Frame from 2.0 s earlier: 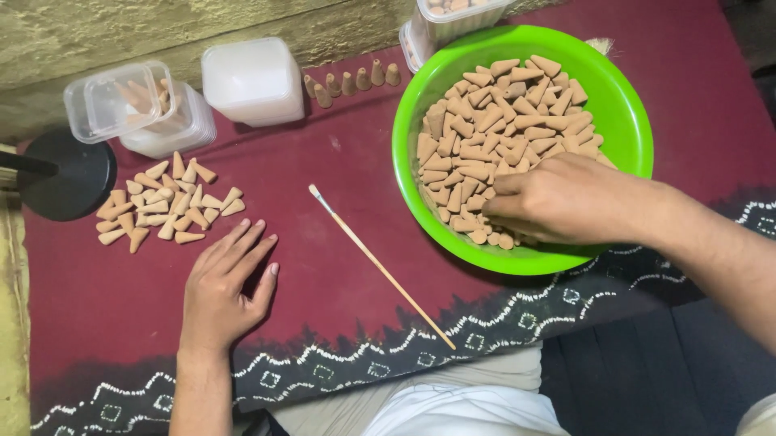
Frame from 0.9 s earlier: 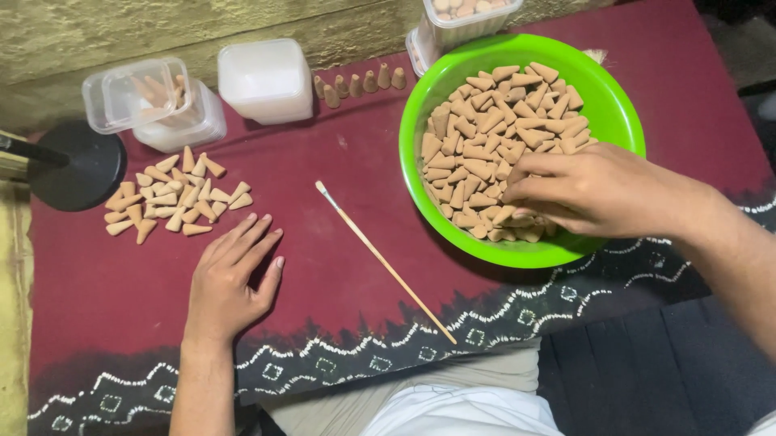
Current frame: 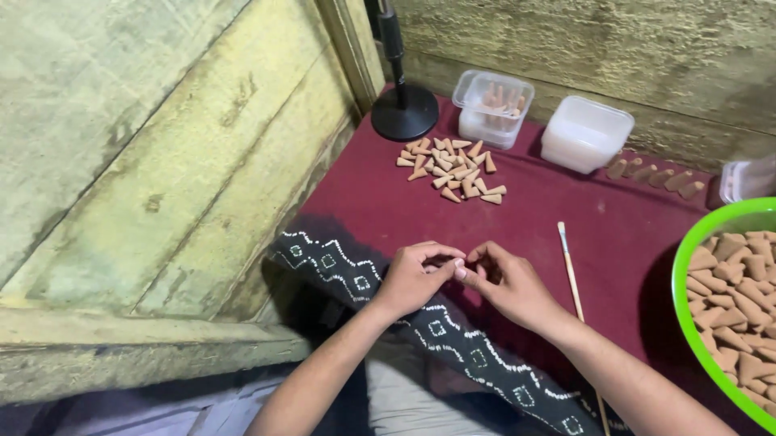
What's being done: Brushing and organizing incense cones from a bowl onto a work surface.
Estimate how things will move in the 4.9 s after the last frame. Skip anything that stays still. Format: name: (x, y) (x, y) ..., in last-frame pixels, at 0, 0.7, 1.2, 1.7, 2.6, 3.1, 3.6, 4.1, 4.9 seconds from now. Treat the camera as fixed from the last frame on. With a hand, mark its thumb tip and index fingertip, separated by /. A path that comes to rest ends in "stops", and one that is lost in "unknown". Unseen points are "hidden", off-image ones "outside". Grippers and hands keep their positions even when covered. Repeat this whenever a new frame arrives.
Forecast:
long wooden paintbrush: (582, 322) (582, 322) (582, 322) (543, 332) (614, 274) (612, 225) (587, 228) (589, 235) (596, 234)
tan incense cone: (499, 272) (447, 258) (455, 263) (445, 237) (476, 193) (474, 183) (472, 174) stops
tan incense cone: hidden (458, 268) (476, 274) stops
left hand: (457, 263)/(463, 253) (450, 258)/(454, 246) (460, 274)/(461, 248) (449, 243)/(458, 226) (475, 190)/(483, 182) (477, 192)/(474, 178) (464, 176)/(475, 164) (479, 187)/(472, 163) (480, 185)/(474, 164)
right hand: (460, 275)/(470, 264) (462, 266)/(457, 242) (585, 292)/(544, 258) (575, 290)/(555, 279) (529, 230)/(534, 228) (532, 190)/(531, 203) (518, 201)/(526, 197) (515, 202)/(514, 197) (515, 201)/(516, 197)

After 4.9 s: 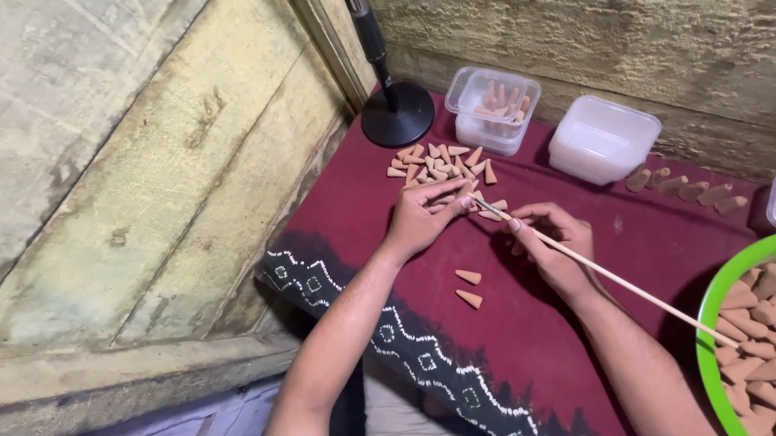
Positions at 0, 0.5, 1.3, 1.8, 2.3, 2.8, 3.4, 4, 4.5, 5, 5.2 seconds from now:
long wooden paintbrush: (601, 270) (594, 286) (585, 282) (586, 277) (582, 276) (584, 274) (582, 273) (579, 276) (583, 274) (583, 274) (577, 280)
right hand: (512, 221)/(513, 215) (511, 231)/(505, 221) (519, 225)/(517, 256) (516, 227)/(517, 257) (518, 226)/(521, 257) (523, 219)/(524, 249) (522, 219)/(522, 247) (517, 222)/(516, 249) (519, 220)/(516, 247) (521, 219)/(517, 244) (512, 226)/(514, 257)

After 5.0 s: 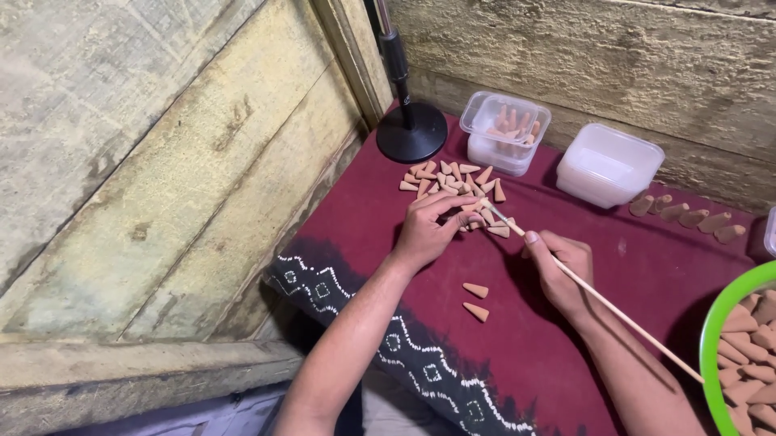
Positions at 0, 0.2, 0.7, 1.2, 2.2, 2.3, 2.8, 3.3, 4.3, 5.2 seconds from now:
long wooden paintbrush: (592, 291) (586, 296) (596, 290) (588, 296) (585, 293) (587, 291) (579, 297) (580, 294) (577, 296) (585, 296)
left hand: (483, 213)/(483, 198) (483, 213)/(482, 199) (482, 213)/(480, 199) (478, 210)/(474, 199) (474, 207)/(465, 198) (472, 205)/(470, 197) (467, 197)/(478, 192) (466, 199)/(479, 201) stops

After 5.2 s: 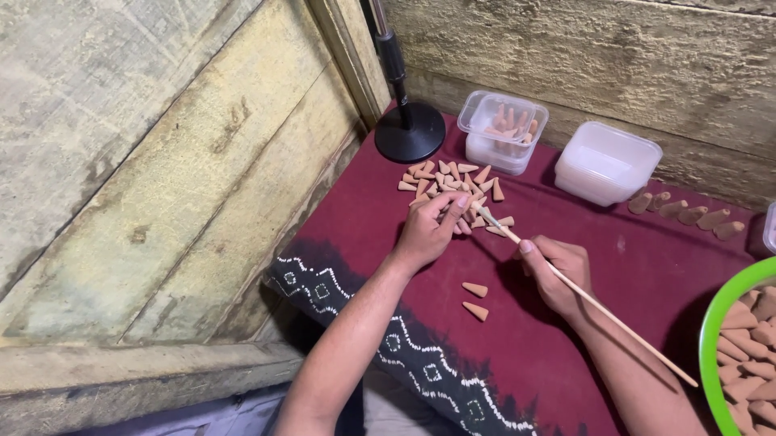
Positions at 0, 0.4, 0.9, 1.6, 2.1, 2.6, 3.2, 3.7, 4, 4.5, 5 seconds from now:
long wooden paintbrush: (584, 296) (589, 293) (587, 292) (581, 298) (590, 297) (576, 298) (547, 287) (555, 290) (569, 284) (574, 292) (582, 292)
tan incense cone: (473, 201) (474, 200) (473, 200) (473, 205) (473, 205) (469, 204) (452, 194) (457, 197) (459, 197) (464, 205) (468, 204)
left hand: (464, 198)/(474, 199) (464, 199)/(474, 198) (465, 200)/(475, 199) (471, 206)/(475, 197) (479, 212)/(480, 197) (470, 206)/(472, 199) (460, 193)/(460, 184) (464, 198)/(463, 190) (465, 199)/(463, 187) (468, 209)/(476, 195) (473, 209)/(477, 199)
right hand: (525, 240)/(528, 274) (530, 238)/(531, 271) (527, 234)/(528, 264) (519, 247)/(511, 246) (521, 244)/(510, 247) (518, 255)/(516, 240) (514, 256)/(510, 248) (510, 253)/(509, 253) (526, 240)/(528, 242) (516, 251)/(521, 253) (525, 248)/(532, 252)

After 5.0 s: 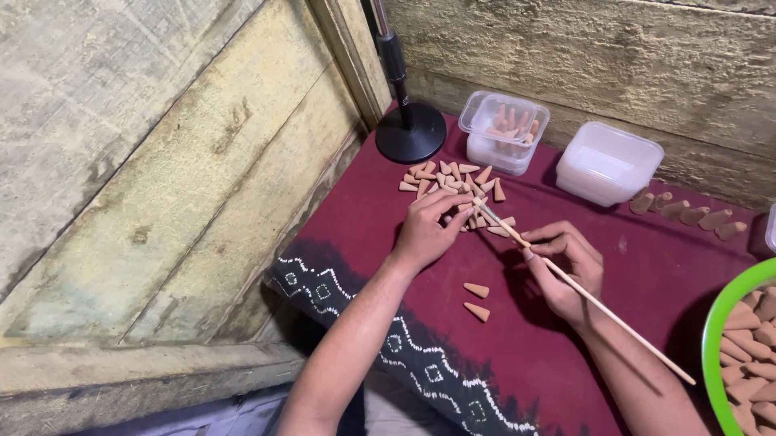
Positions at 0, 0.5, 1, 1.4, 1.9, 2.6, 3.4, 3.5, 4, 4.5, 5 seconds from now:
left hand: (474, 208)/(478, 199) (473, 209)/(479, 200) (474, 207)/(480, 198) (474, 207)/(480, 197) (469, 207)/(478, 197) (471, 201)/(469, 185) (474, 201)/(475, 190) (474, 204)/(475, 191) (473, 205)/(474, 194) (474, 203)/(476, 189) (472, 198)/(474, 196)
right hand: (526, 248)/(532, 252) (526, 250)/(533, 254) (530, 242)/(538, 245) (534, 239)/(541, 241) (518, 253)/(525, 255) (525, 253)/(531, 253) (516, 257)/(522, 258) (516, 256)/(521, 257) (519, 253)/(525, 254) (518, 261)/(523, 262) (518, 261)/(523, 262)

